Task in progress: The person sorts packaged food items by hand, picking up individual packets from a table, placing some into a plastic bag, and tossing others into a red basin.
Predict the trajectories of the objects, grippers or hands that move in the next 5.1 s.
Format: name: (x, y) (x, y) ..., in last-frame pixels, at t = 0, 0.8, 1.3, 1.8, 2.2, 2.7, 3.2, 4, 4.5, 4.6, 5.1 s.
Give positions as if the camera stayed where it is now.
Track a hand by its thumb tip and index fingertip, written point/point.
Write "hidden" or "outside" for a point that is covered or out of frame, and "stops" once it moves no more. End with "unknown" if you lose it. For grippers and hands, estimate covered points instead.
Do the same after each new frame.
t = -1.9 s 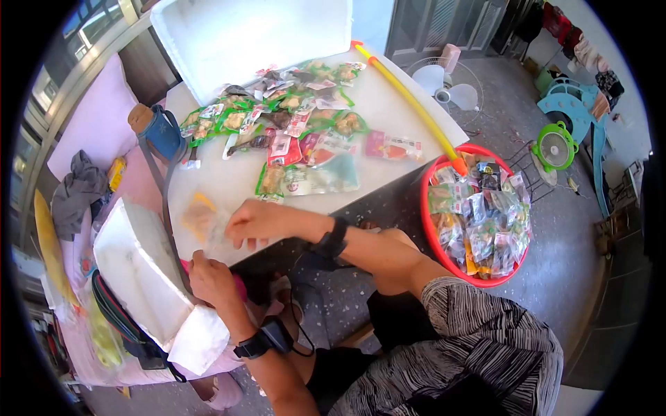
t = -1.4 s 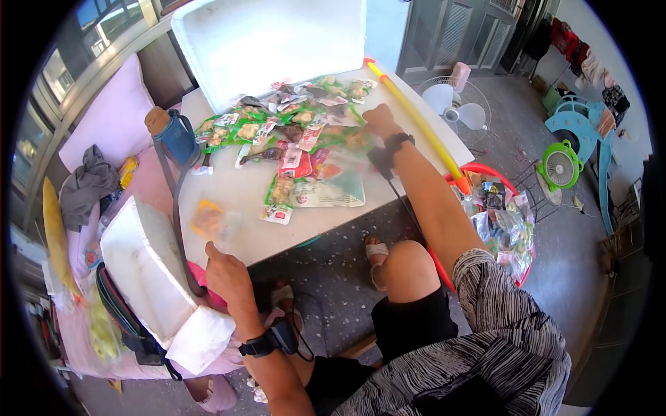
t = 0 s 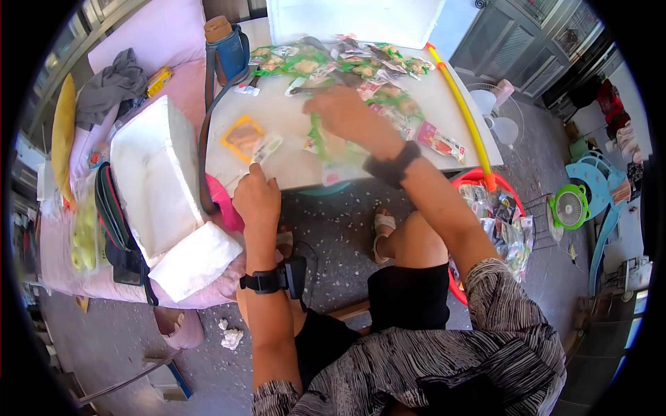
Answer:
yellow-edged snack packet: hidden hidden hidden hidden hidden hidden hidden (349, 68) (369, 98) (352, 140) (301, 181)
green-edged snack packet: hidden (325, 141) (437, 116) stops
left hand: (272, 182)/(257, 168) (275, 177)/(261, 174) (274, 177)/(261, 177) (275, 181)/(259, 180) (272, 181)/(257, 183) (273, 182)/(256, 179) (272, 181)/(256, 180) (271, 181)/(256, 180) (268, 177)/(259, 166) (269, 174)/(263, 165) (262, 168)/(260, 161)
right hand: (321, 116)/(317, 110) (341, 158)/(331, 136) (418, 129)/(429, 122) (358, 103)/(355, 87) (396, 105)/(395, 97) (392, 105)/(394, 99) (359, 73)/(351, 67) (357, 71)/(364, 69) (387, 87)/(386, 99) (365, 123)/(366, 128) (302, 163)/(307, 169)

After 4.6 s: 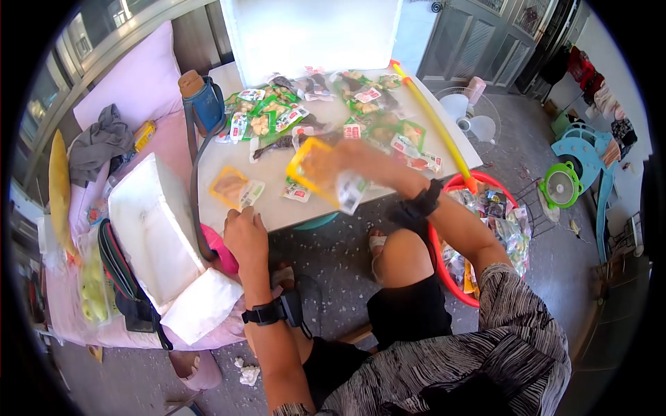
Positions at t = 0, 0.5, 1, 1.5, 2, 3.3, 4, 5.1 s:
yellow-edged snack packet: (326, 175) (286, 220) (263, 200) (228, 200) (223, 202) stops
clear packet of dark meat: (276, 145) (276, 145) (276, 145) (276, 145) (276, 145) (276, 145) (282, 154) (293, 166)
left hand: (256, 218)/(250, 211) (249, 213)/(246, 208) (249, 213)/(247, 213) (252, 216)/(251, 209) (242, 221)/(240, 220) (244, 224)/(243, 225) stops
right hand: (334, 157)/(337, 161) (284, 204)/(290, 208) (280, 196)/(276, 196) (256, 203)/(254, 199) (260, 219)/(256, 222) (398, 118)/(409, 113) (299, 151)/(285, 141) (273, 98)/(261, 90)

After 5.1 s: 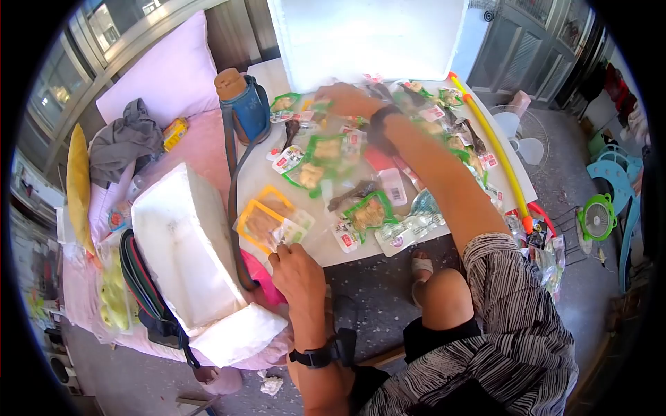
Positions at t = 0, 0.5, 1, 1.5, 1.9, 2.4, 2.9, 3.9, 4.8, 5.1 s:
clear plastic bag with yellow packets: (274, 220) (273, 220) (274, 220) (273, 218) (272, 218) (268, 219) (274, 214) (276, 214) (428, 176) (564, 215)
yellow-edged snack packet: (310, 108) (310, 108) (308, 111) (365, 150) (360, 191) (351, 243) (274, 218) (274, 219) hidden hidden
left hand: (299, 255)/(298, 256) (300, 253)/(301, 255) (300, 255)/(299, 256) (300, 256)/(296, 258) (301, 256)/(299, 258) (296, 254)/(296, 257) (301, 259)/(300, 257) (294, 259)/(264, 255) (285, 240)/(258, 235) (288, 240)/(265, 232)
right hand: (328, 107)/(315, 97) (403, 114)/(401, 106) (313, 126)/(311, 124) (398, 137)/(393, 139) (384, 188)/(380, 180) (377, 238)/(368, 222) (301, 225)/(298, 224) (311, 211)/(322, 215) (488, 195)/(480, 188) (586, 230)/(584, 221)

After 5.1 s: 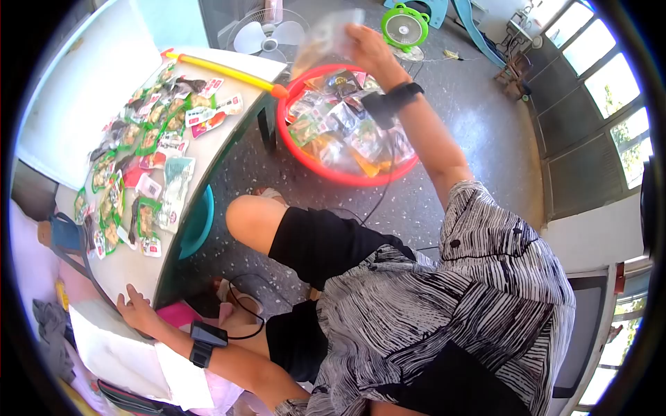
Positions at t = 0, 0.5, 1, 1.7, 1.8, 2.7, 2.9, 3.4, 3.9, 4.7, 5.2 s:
clear plastic bag with yellow packets: (323, 44) (361, 103) stops
clear plastic bag: hidden hidden hidden (132, 228) (134, 226) (148, 231) (142, 234) (123, 268) (117, 272) (113, 274) (124, 256)
green-edged snack packet: (146, 211) (146, 211) (146, 211) (146, 211) (146, 211) (146, 211) (146, 211) (146, 211) (149, 228) (155, 229) (153, 215)
left hand: (126, 284)/(120, 293) (128, 277)/(124, 281) (146, 378)/(135, 381) (153, 369)/(148, 374) (153, 369)/(152, 372) (162, 244)/(150, 252) (158, 248)/(149, 258) (118, 300)/(118, 300) (137, 280)/(135, 279) (134, 279)/(133, 283) (148, 258)/(145, 259)
right hand: (346, 30)/(338, 28) (374, 148)/(374, 147) (154, 157)/(158, 185) (141, 245)/(151, 255) (148, 244)/(156, 253) (134, 238)/(143, 238) (133, 250)/(140, 244) (136, 262)/(145, 246) (135, 216)/(133, 206) (151, 234)/(144, 231) (135, 201)/(142, 199)

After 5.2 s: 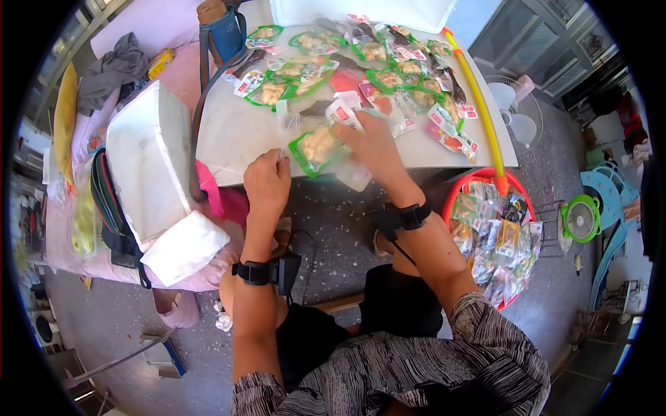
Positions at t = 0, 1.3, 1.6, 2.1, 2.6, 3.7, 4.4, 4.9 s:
clear plastic bag: (265, 135) (242, 139) (228, 133) (223, 137) (221, 136) (223, 141) (219, 150) (213, 153)
green-edged snack packet: (324, 140) (258, 136) (241, 128) (246, 129) (242, 127) (232, 131) hidden hidden
green-edged snack packet: (263, 89) (263, 89) (263, 89) (257, 83) (277, 74) (262, 151) (219, 154) hidden
green-edged snack packet: hidden hidden hidden hidden hidden (276, 70) (276, 70) (294, 84)
left hand: (283, 163)/(279, 159) (273, 165)/(272, 155) (257, 161)/(256, 157) (260, 165)/(259, 168) (252, 162)/(252, 162) (256, 162)/(254, 160) (247, 163)/(247, 158) (248, 164)/(247, 165)
right hand: (338, 127)/(340, 130) (277, 156)/(275, 162) (266, 148)/(259, 156) (241, 100)/(262, 90) (279, 76)/(285, 73) (279, 147)/(277, 153) (259, 164)/(265, 172) (300, 87)/(298, 80)

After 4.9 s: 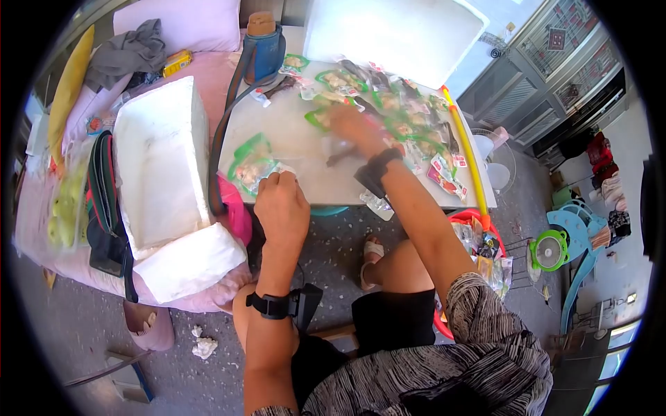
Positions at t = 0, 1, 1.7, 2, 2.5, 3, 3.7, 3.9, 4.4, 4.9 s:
clear plastic bag: (256, 165) (270, 161) (271, 163) (276, 161) (279, 161) (289, 167) (303, 174) (308, 174) (315, 175) (349, 193)
green-edged snack packet: (325, 118) (328, 184) (302, 178) (292, 159) (293, 156) (297, 160) (315, 165) (320, 164) hidden hidden
left hand: (292, 183)/(290, 184) (295, 184)/(295, 176) (303, 188)/(303, 181) (308, 192)/(308, 185) (311, 196)/(314, 184) (319, 196)/(314, 193) (315, 201)/(321, 206) (313, 201)/(319, 206) (313, 198)/(322, 199) (336, 208)/(349, 213)
right hand: (327, 122)/(325, 115) (340, 171)/(341, 165) (316, 190)/(307, 182) (310, 180)/(306, 165) (307, 179)/(302, 163) (312, 163)/(309, 155) (349, 167)/(346, 176) (352, 167)/(344, 178) (344, 176)/(341, 191) (371, 165)/(367, 176)

